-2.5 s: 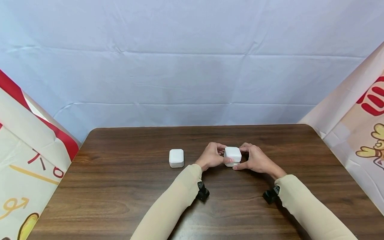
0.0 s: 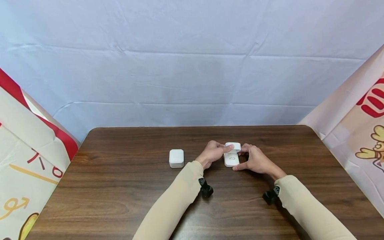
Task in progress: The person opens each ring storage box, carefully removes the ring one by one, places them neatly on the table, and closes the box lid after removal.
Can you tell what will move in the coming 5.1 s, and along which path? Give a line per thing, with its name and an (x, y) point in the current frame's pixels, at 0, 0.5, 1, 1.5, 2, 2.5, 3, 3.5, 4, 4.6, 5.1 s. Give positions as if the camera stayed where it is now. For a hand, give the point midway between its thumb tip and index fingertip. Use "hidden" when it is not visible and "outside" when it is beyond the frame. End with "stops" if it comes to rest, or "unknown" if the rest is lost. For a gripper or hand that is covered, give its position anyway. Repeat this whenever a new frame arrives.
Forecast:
left hand: (235, 148) (232, 146) (230, 151) (232, 156) (234, 158) (235, 158) (235, 158) (235, 158) stops

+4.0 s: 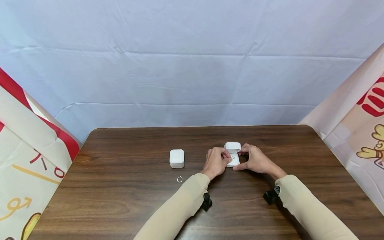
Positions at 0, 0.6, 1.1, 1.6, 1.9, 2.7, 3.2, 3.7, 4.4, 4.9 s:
silver ring: (232, 158) (231, 158) (232, 160) (230, 169) (229, 174) (224, 183) stops
left hand: (235, 158) (235, 158) (235, 161) (232, 170) (232, 177) (227, 184) (227, 183) (227, 183) (226, 183) (229, 170)

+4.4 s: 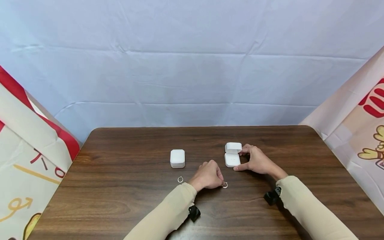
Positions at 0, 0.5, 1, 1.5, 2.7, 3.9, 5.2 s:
left hand: (227, 183) (230, 171) (231, 159) (231, 151) (234, 145) (236, 148) (237, 152)

